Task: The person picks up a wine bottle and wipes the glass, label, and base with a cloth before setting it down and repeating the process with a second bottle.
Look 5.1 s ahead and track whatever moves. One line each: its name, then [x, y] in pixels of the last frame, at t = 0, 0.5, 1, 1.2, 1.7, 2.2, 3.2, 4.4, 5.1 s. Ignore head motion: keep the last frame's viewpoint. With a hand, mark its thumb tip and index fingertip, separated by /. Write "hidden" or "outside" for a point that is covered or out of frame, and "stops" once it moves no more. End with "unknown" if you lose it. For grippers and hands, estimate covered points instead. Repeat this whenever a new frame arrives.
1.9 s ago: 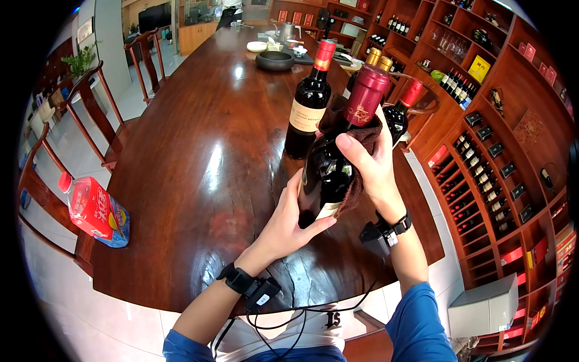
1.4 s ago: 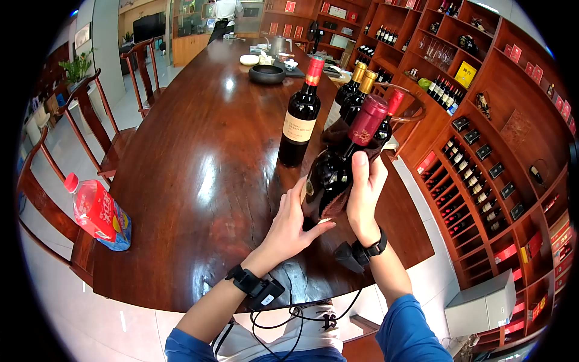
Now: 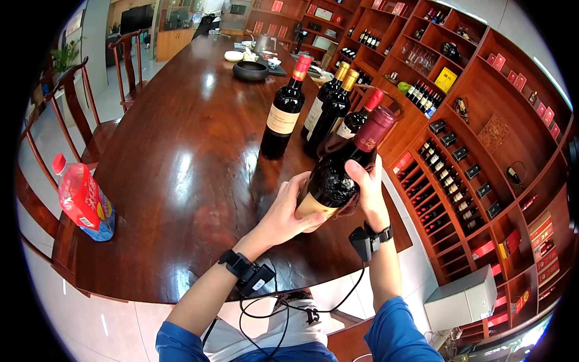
wine bottle with maroon foil cap: [336, 181] [339, 177] [338, 191] [338, 188] [338, 187] [335, 189] [312, 188] [274, 178] [277, 186]
dark brown cloth: [348, 163] [357, 176] [350, 168] [357, 165] [347, 159] [367, 191] [325, 241] [294, 229] [299, 255]
left hand: [327, 218]/[307, 170] [331, 221]/[311, 175] [333, 230]/[322, 184] [335, 229]/[320, 182] [328, 222]/[316, 176] [330, 227]/[316, 181] [306, 212]/[308, 184] [252, 173]/[293, 181] [254, 172]/[295, 184]
right hand: [344, 158]/[343, 136] [336, 161]/[347, 140] [353, 179]/[337, 147] [348, 171]/[349, 148] [351, 171]/[352, 145] [345, 184]/[368, 154] [321, 243]/[323, 227] [300, 239]/[292, 217] [300, 260]/[294, 241]

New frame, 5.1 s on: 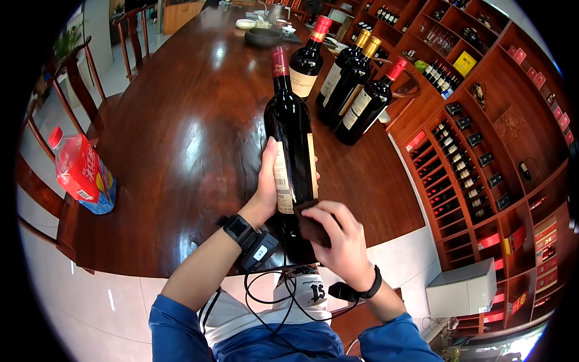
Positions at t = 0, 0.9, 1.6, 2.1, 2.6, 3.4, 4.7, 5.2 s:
wine bottle with maroon foil cap: [291, 149] [297, 155] [304, 155] [295, 164] [291, 157] [292, 165] [293, 157] [293, 152]
dark brown cloth: [312, 226] [326, 235] [326, 234] [335, 243] [315, 231] [326, 240] [323, 236] [310, 229]
left hand: [266, 134]/[311, 148] [267, 134]/[313, 150] [271, 134]/[328, 142] [258, 128]/[315, 142] [267, 130]/[304, 137] [249, 127]/[314, 136] [267, 121]/[316, 137] [295, 134]/[283, 117]
right hand: [313, 233]/[308, 211] [321, 222]/[326, 204] [303, 238]/[317, 200] [321, 233]/[301, 208] [293, 232]/[325, 193] [308, 245]/[303, 215] [301, 240]/[308, 208] [295, 231]/[338, 196]

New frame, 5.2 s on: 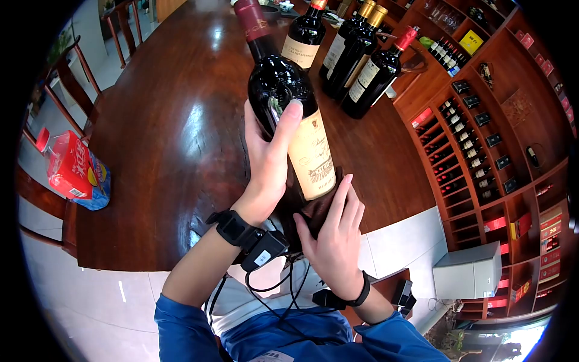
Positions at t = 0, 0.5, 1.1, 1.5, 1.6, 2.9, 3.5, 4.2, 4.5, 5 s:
wine bottle with maroon foil cap: [295, 127] [285, 127] [306, 130] [316, 126] [313, 124] [317, 149] [317, 155] [313, 150] [313, 154] [315, 158]
dark brown cloth: [317, 213] [320, 210] [328, 224] [329, 215] [328, 214] [350, 163] [352, 122] [334, 238] [318, 279] [305, 284]
left hand: [296, 105]/[282, 88] [259, 100]/[274, 95] [290, 103]/[322, 96] [299, 115]/[324, 119] [294, 116]/[327, 121] [280, 123]/[343, 136] [286, 124]/[349, 163] [280, 117]/[338, 144] [282, 119]/[339, 149] [283, 122]/[338, 149]
right hand: [300, 214]/[347, 174] [309, 213]/[341, 177] [310, 226]/[320, 172] [308, 212]/[342, 167] [308, 211]/[343, 168] [350, 151]/[353, 133] [334, 88]/[351, 77] [332, 236]/[336, 221] [309, 264]/[322, 258] [311, 252]/[319, 253]

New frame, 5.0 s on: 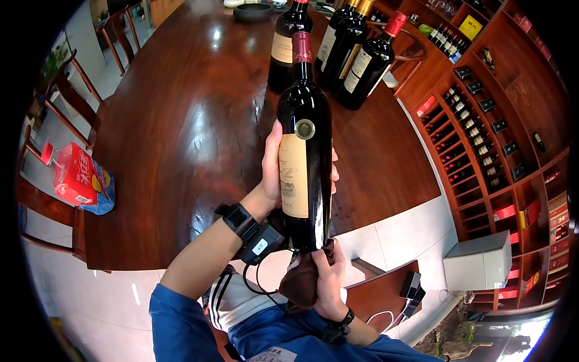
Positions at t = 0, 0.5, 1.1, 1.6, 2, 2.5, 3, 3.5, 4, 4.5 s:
wine bottle with maroon foil cap: [305, 151] [308, 154] [304, 118] [333, 142] [339, 146] [339, 149] [344, 157] [334, 147] [345, 149] [346, 153]
dark brown cloth: [303, 279] [306, 276] [401, 224] [453, 109] [412, 33] [413, 39] [445, 55] [386, 63] [395, 118] [468, 58]
left hand: [270, 118]/[328, 141] [270, 121]/[335, 147] [301, 166]/[302, 100] [333, 192]/[324, 118] [340, 197]/[331, 121] [343, 194]/[335, 117] [342, 202]/[339, 132] [348, 193]/[332, 121] [350, 197]/[339, 128] [348, 196]/[337, 128]
right hand: [309, 246]/[317, 247] [312, 244]/[321, 247] [424, 201]/[416, 186] [494, 97]/[457, 51] outside outside [473, 36]/[399, 27] [341, 47]/[361, 32] [405, 95]/[379, 72] [506, 15]/outside

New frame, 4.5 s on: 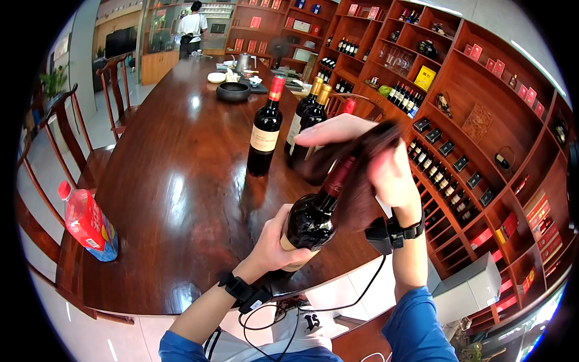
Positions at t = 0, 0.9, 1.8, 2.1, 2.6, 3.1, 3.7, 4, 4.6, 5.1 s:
wine bottle with maroon foil cap: [310, 222] [314, 224] [325, 210] [322, 193] [304, 164] [286, 146] [283, 141] stops
wine bottle with red foil cap and white label: [344, 111] [344, 111] [344, 111] [344, 111] [344, 111] [344, 111] [344, 111] [344, 111] [344, 111] [349, 141]
dark brown cloth: [355, 172] [348, 166] [335, 245] [334, 226] [315, 196] [299, 182] [296, 168] [307, 165] [363, 144] [358, 137]
left hand: [314, 249]/[304, 205] [317, 252]/[308, 207] [308, 230]/[305, 199] [304, 219]/[300, 190] [283, 208]/[273, 187] [282, 212]/[270, 188] [285, 216]/[276, 189] [285, 216]/[277, 190] [285, 218]/[288, 202] [290, 220]/[296, 213]
right hand: [371, 147]/[321, 126] [372, 109]/[310, 124] [310, 252]/[328, 212] [309, 231]/[324, 202] [295, 193]/[308, 171] [281, 170]/[294, 158] [279, 163]/[291, 153] [295, 159]/[303, 149] [351, 120]/[361, 112] [339, 120]/[346, 118]

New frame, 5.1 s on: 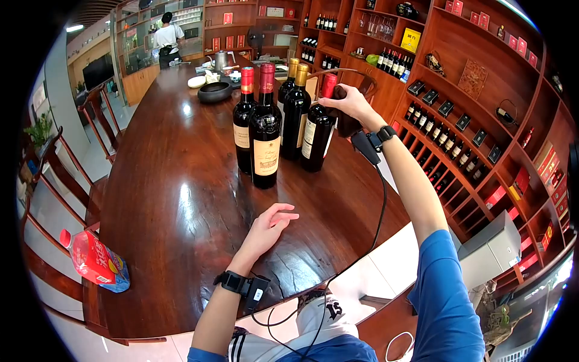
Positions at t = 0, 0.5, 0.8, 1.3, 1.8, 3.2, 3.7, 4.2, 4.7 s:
wine bottle with red foil cap and white label: [318, 128] [322, 128] [328, 141] [325, 168] [302, 191] [299, 202] [301, 202] [305, 209] [311, 218]
dark brown cloth: [346, 113] [346, 119] [354, 133] [353, 158] [337, 183] [337, 185] [333, 187] [374, 194] [396, 233]
left hand: [287, 217]/[293, 207] [290, 218]/[295, 211] [289, 217]/[294, 211] [294, 219]/[284, 199] [316, 227]/[282, 186] [312, 235]/[285, 189] [314, 237]/[286, 189] [313, 236]/[287, 195] [314, 236]/[290, 196]
right hand: [321, 99]/[329, 95] [323, 100]/[333, 103] [329, 109]/[338, 111] [324, 136]/[333, 137] [306, 172]/[308, 162] [359, 160]/[335, 150] [339, 158]/[321, 159] [400, 196]/[395, 183] [419, 206]/[406, 205]

